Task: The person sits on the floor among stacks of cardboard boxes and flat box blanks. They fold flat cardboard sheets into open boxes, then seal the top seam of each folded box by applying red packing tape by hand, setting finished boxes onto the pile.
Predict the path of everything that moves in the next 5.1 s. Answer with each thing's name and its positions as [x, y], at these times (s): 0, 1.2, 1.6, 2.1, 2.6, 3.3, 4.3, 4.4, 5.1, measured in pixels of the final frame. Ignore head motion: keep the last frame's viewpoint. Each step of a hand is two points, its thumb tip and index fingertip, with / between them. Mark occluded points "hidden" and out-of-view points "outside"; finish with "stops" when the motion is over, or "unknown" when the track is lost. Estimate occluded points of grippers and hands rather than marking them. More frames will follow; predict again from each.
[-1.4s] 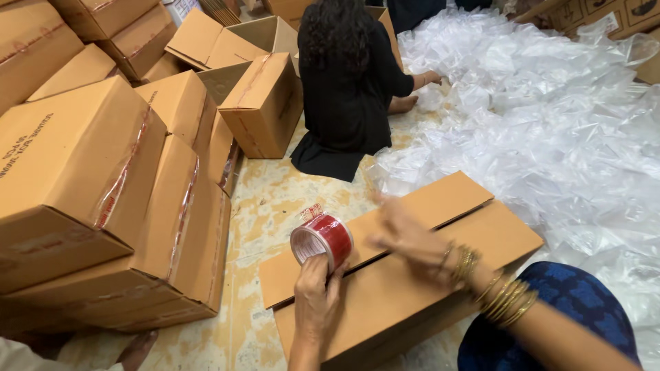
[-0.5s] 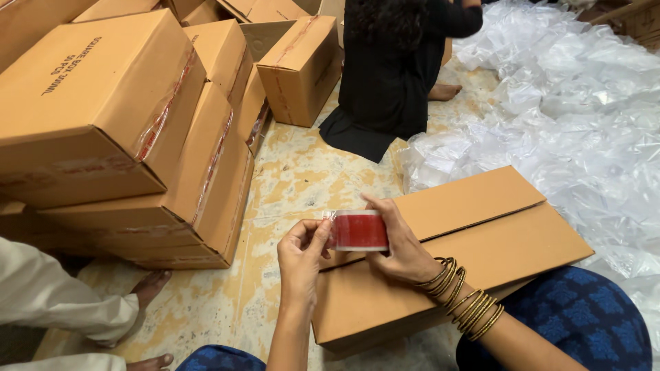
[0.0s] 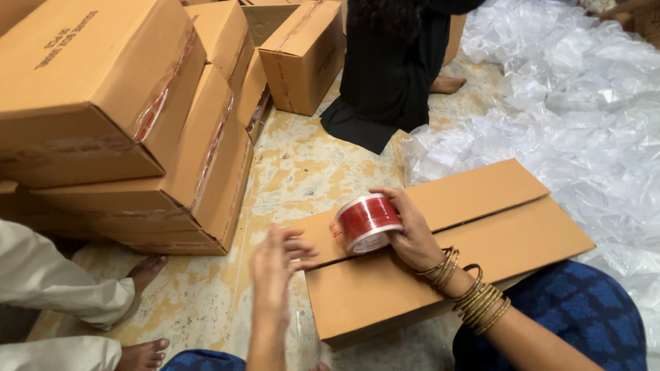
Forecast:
brown cardboard box: [449, 247] [449, 247] [449, 247] [449, 247] [449, 247] [449, 247] [427, 239] [426, 241] [414, 229]
red packing tape roll: [368, 223] [362, 232] [364, 240] [366, 241] [370, 237] [370, 236] [381, 232] [382, 232] [329, 206]
left hand: [277, 231]/[299, 236] [323, 239]/[324, 247] [295, 261]/[295, 272] [225, 287]/[227, 293] [247, 292]/[247, 303] [322, 279]/[323, 291] [323, 292]/[331, 282] [322, 305]/[338, 304] [278, 187]/[272, 182]
right hand: [385, 224]/[375, 191] [383, 238]/[368, 199] [380, 240]/[371, 199] [383, 239]/[365, 209] [382, 237]/[369, 208] [382, 233]/[374, 206] [391, 231]/[382, 206] [393, 232]/[384, 207] [349, 211]/[344, 184]

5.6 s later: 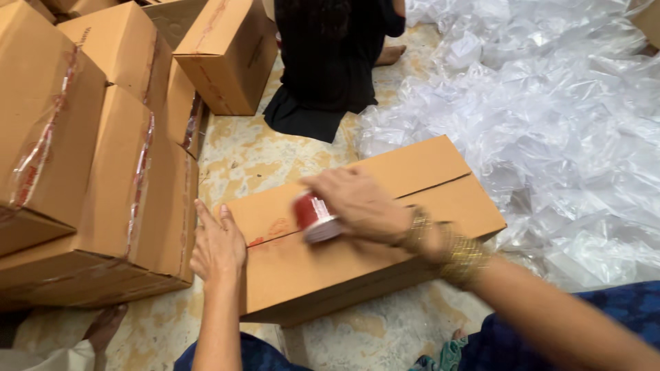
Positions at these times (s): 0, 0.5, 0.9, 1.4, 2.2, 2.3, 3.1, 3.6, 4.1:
brown cardboard box: [356, 235] [356, 231] [357, 226] [310, 240] [293, 196] stops
red packing tape roll: [320, 214] [527, 157] [496, 186] [463, 274] [367, 303] [371, 302] [380, 311] [391, 322] [381, 301]
left hand: [225, 208]/[194, 201] [226, 209]/[189, 204] [221, 202]/[181, 200] [243, 270]/[221, 261] [383, 334]/[350, 317] [388, 322]/[377, 309] [379, 307]/[356, 310] [376, 301]/[372, 296] [366, 275]/[360, 276]
right hand: [336, 217]/[302, 176] [526, 164]/[515, 111] [509, 188]/[495, 152] [477, 302]/[462, 252] [392, 331]/[385, 307] [390, 325]/[389, 307] [387, 313]/[397, 309] [387, 308]/[400, 312] [303, 363]/[302, 368]

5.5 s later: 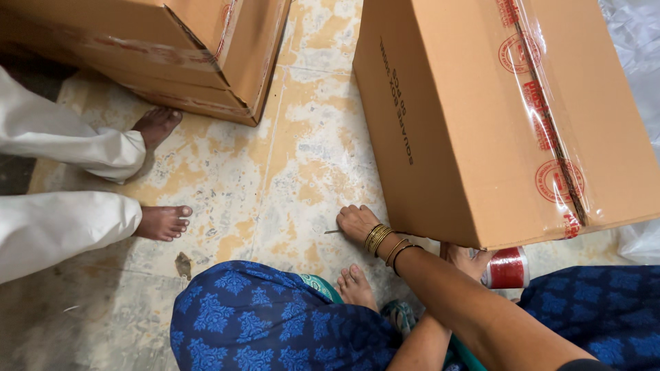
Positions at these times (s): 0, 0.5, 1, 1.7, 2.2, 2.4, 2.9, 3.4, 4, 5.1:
red packing tape roll: [505, 268] [497, 269] [485, 277] [457, 277] [482, 304] [506, 322] [513, 317] [554, 290] [625, 320] [625, 320]
small metal cutter blade: [334, 232] [325, 232] [522, 279] [501, 249] [529, 260] [534, 272] [548, 308] [566, 353] stops
left hand: [515, 239]/[509, 226] [506, 239]/[502, 226] [467, 248]/[471, 241] [437, 248]/[434, 242] [472, 264]/[466, 263] [486, 267]/[475, 268] [507, 275]/[493, 271] [487, 267]/[470, 261] [491, 270]/[477, 251] [484, 278]/[475, 271]
right hand: [341, 221]/[341, 219] [337, 239]/[336, 230] [534, 283]/[519, 272] [506, 247]/[498, 242] [504, 262]/[503, 251] [510, 280]/[513, 268] [507, 273]/[507, 271] [519, 276]/[524, 274] [559, 278]/[573, 252] [513, 282]/[511, 268]

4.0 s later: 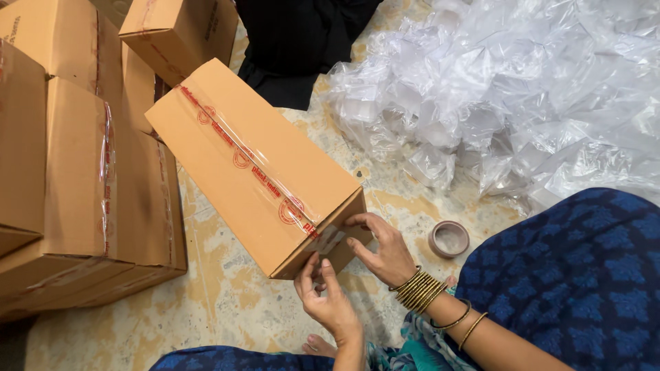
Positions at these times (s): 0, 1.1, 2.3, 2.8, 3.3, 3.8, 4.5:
brown cardboard box: [256, 170] [256, 170] [256, 170] [256, 170] [256, 170] [250, 164] [271, 169]
left hand: [326, 262]/[316, 255] [344, 269]/[343, 268] [345, 264]/[343, 266] [345, 269]/[343, 265] [336, 251]/[317, 251] [325, 236]/[294, 167] [330, 252]/[317, 238]
right hand: [349, 242]/[349, 221] [351, 260]/[353, 252] [344, 259]/[345, 252] [351, 256]/[353, 249] [339, 246]/[344, 245] [350, 242]/[359, 254] [357, 218]/[371, 162]

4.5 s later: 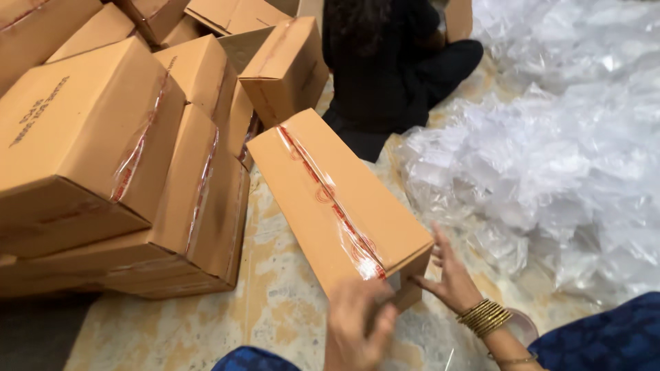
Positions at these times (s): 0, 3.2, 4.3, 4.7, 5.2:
brown cardboard box: [338, 211] [236, 170] stops
brown cardboard box: hidden outside [273, 273] [298, 239] [374, 283]
left hand: [392, 309]/[381, 292] outside [191, 308]/[169, 302] [267, 262]/[244, 258] [392, 294]/[350, 257]
right hand: [412, 280]/[437, 227] outside/[298, 315] [413, 180]/[418, 152] [403, 232]/[393, 212] [363, 264]/[361, 221]

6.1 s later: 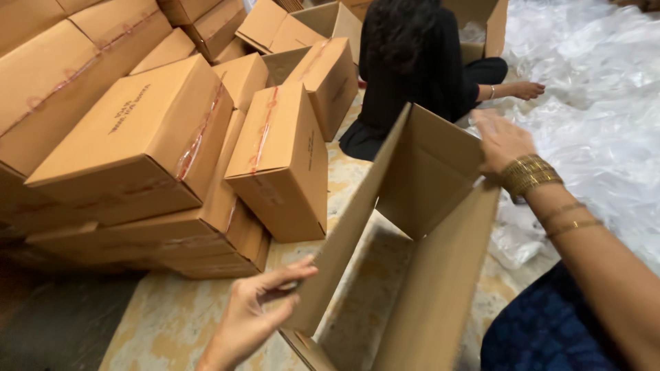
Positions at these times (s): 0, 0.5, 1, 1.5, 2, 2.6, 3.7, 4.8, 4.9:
red packing tape roll: [510, 321] [510, 321] [510, 321] [510, 321] [510, 321] [510, 321] [510, 321] [522, 334] [520, 335]
brown cardboard box: [397, 242] [349, 232] [345, 245] [353, 244] [349, 244] [348, 252] [364, 239] [386, 258] [396, 255]
left hand: [294, 294]/[310, 263] [300, 291]/[299, 295] [343, 252]/[345, 237] [292, 246]/[283, 230] [309, 261]/[308, 256] [337, 298]/[315, 247] [282, 272]/[251, 271] [306, 245]/[285, 229] [316, 241]/[294, 225]
right hand: [474, 163]/[470, 114] [438, 147]/[421, 127] [412, 203]/[407, 192] [386, 155]/[385, 138] [357, 146]/[368, 141] [360, 151]/[374, 122] [435, 154]/[445, 149] [519, 360]/[522, 351] [518, 353]/[517, 347]

